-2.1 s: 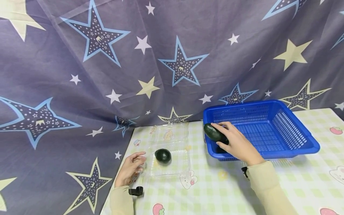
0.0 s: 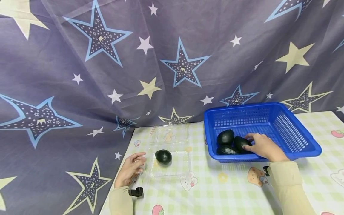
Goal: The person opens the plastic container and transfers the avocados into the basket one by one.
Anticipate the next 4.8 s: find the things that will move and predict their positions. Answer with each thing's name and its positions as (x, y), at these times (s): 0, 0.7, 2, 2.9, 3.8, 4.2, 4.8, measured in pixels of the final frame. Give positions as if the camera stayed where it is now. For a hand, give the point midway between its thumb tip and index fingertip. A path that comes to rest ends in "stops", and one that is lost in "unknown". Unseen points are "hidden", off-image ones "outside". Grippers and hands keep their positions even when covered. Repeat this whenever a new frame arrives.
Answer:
dark green avocado: (244, 145) (258, 138) stops
right hand: (237, 143) (231, 132) (186, 139) (162, 149) (155, 154) (156, 158) (159, 154)

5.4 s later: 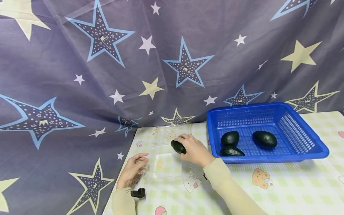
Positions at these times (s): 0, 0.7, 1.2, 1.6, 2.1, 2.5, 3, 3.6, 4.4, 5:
dark green avocado: (179, 147) (195, 140) (206, 137) (214, 136) (226, 135) (235, 136) (241, 139) (243, 141) (245, 145) (245, 145)
right hand: (173, 146) (189, 139) (200, 136) (207, 135) (219, 134) (228, 134) (234, 137) (235, 139) stops

